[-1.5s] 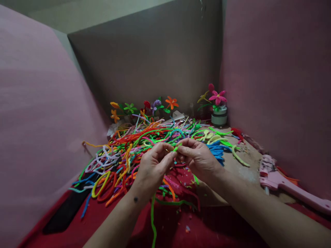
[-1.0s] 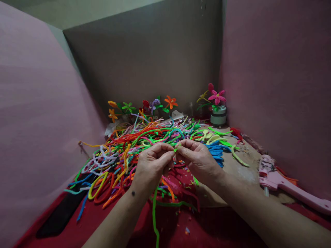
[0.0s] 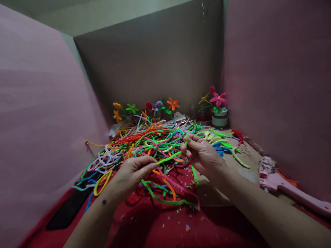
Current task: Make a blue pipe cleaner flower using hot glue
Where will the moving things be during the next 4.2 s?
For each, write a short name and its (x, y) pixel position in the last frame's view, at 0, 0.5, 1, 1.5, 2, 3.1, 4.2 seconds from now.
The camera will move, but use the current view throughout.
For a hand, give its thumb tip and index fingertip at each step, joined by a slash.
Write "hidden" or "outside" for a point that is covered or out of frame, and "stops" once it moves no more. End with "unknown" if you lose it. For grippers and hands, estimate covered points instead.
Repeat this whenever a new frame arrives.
bright green pipe cleaner: (163, 161) (160, 172) (161, 171) (161, 169) (166, 157) (162, 158) (160, 147)
left hand: (159, 164)/(161, 171) (154, 179)/(154, 186) (151, 180)/(153, 186) (151, 179)/(152, 186) (156, 171)/(151, 182) (164, 162)/(162, 152) (169, 147)/(169, 147)
right hand: (186, 139)/(188, 140) (180, 145)/(182, 146) (181, 146)/(183, 146) (180, 148)/(179, 149) (181, 144)/(178, 140) (191, 133)/(189, 131) (177, 150)/(175, 141)

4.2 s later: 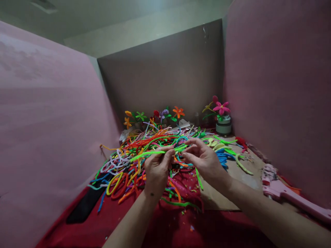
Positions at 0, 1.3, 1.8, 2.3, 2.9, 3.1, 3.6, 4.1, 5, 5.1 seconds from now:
bright green pipe cleaner: (168, 151) (175, 147) (176, 148) (175, 150) (174, 150) (173, 150) (174, 149) (179, 152) (188, 152) (185, 155)
left hand: (175, 151)/(176, 151) (180, 144)/(182, 145) (183, 151)/(186, 150) (181, 151)/(183, 153) (183, 154)/(184, 158) (182, 154)/(181, 160) (182, 151)/(180, 159) (186, 155)/(178, 163) (184, 159)/(188, 159) (183, 159)/(187, 160)
right hand: (183, 154)/(181, 146) (183, 150)/(185, 158) (181, 157)/(181, 165) (183, 157)/(186, 160) (183, 158)/(187, 164) (185, 159)/(185, 166) (182, 162)/(185, 167) (184, 163)/(189, 168) (187, 161)/(188, 164) (187, 162)/(189, 165)

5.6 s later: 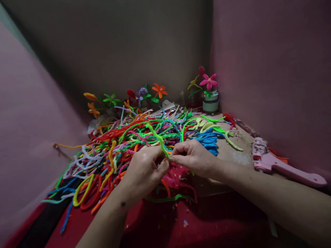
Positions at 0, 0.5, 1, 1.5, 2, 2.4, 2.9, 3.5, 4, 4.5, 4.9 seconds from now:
bright green pipe cleaner: (164, 149) (170, 151) (170, 149) (168, 148) (170, 150) (170, 156) (172, 166) (173, 165) (173, 160) (173, 163) (173, 163)
left hand: (166, 160)/(165, 166) (166, 150)/(166, 145) (168, 156)/(165, 166) (164, 149)/(166, 149) (165, 151)/(166, 156) (169, 153)/(169, 159) (170, 150)/(168, 153) (172, 149)/(167, 156) (170, 148)/(168, 151) (171, 148)/(170, 155) (170, 146)/(169, 151)
right hand: (171, 159)/(174, 165) (174, 150)/(174, 156) (174, 160)/(173, 169) (170, 153)/(173, 159) (174, 146)/(175, 155) (170, 159)/(172, 165) (170, 157)/(174, 162) (171, 158)/(171, 167) (170, 159)/(174, 165) (169, 159)/(175, 164) (167, 159)/(174, 162)

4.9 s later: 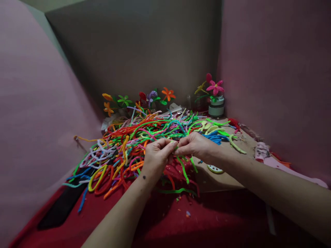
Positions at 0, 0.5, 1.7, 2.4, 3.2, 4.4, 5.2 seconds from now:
bright green pipe cleaner: (179, 157) (181, 144) (190, 144) (184, 142) (181, 143) (181, 140) (182, 139)
left hand: (178, 142)/(176, 147) (182, 145)/(179, 153) (183, 151)/(187, 142) (181, 148)/(184, 149) (179, 151)/(178, 155) (180, 150)/(179, 154) (181, 149)/(179, 148)
right hand: (175, 153)/(180, 156) (177, 140)/(181, 143) (188, 134)/(192, 134) (183, 143)/(187, 146) (184, 148)/(187, 153) (182, 143)/(188, 151) (182, 141)/(187, 145)

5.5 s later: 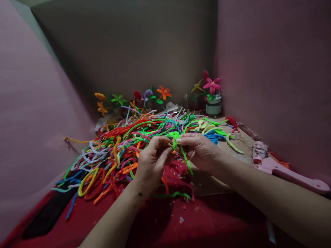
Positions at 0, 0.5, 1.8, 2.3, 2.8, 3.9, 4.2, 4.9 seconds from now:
left hand: (172, 149)/(170, 146) (175, 164)/(178, 139) (175, 151)/(169, 153) (173, 149)/(170, 151) (175, 153)/(175, 156) (176, 150)/(174, 153) (175, 149)/(174, 152) (177, 152)/(175, 153)
right hand: (176, 142)/(182, 144) (178, 140)/(184, 143) (174, 145)/(179, 151) (172, 148)/(176, 151) (178, 153)/(177, 153) (176, 138)/(180, 142) (174, 143)/(179, 149) (175, 135)/(177, 140)

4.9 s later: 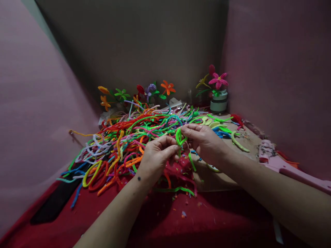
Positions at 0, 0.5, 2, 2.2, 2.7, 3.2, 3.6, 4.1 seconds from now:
bright green pipe cleaner: (180, 138) (183, 141) (180, 142) (181, 143) (179, 141) (176, 137) (174, 139) (175, 154)
left hand: (180, 147)/(179, 148) (184, 153)/(182, 150) (182, 148)/(181, 152) (181, 151)/(179, 155) (181, 145)/(181, 151) (179, 142)/(180, 151) (172, 139)/(170, 133) (173, 141)/(170, 145)
right hand: (180, 129)/(182, 134) (181, 130)/(186, 135) (178, 134)/(182, 136) (178, 136)/(182, 137) (178, 135)/(180, 137) (177, 137)/(177, 140) (173, 139)/(178, 149) (169, 150)/(175, 156)

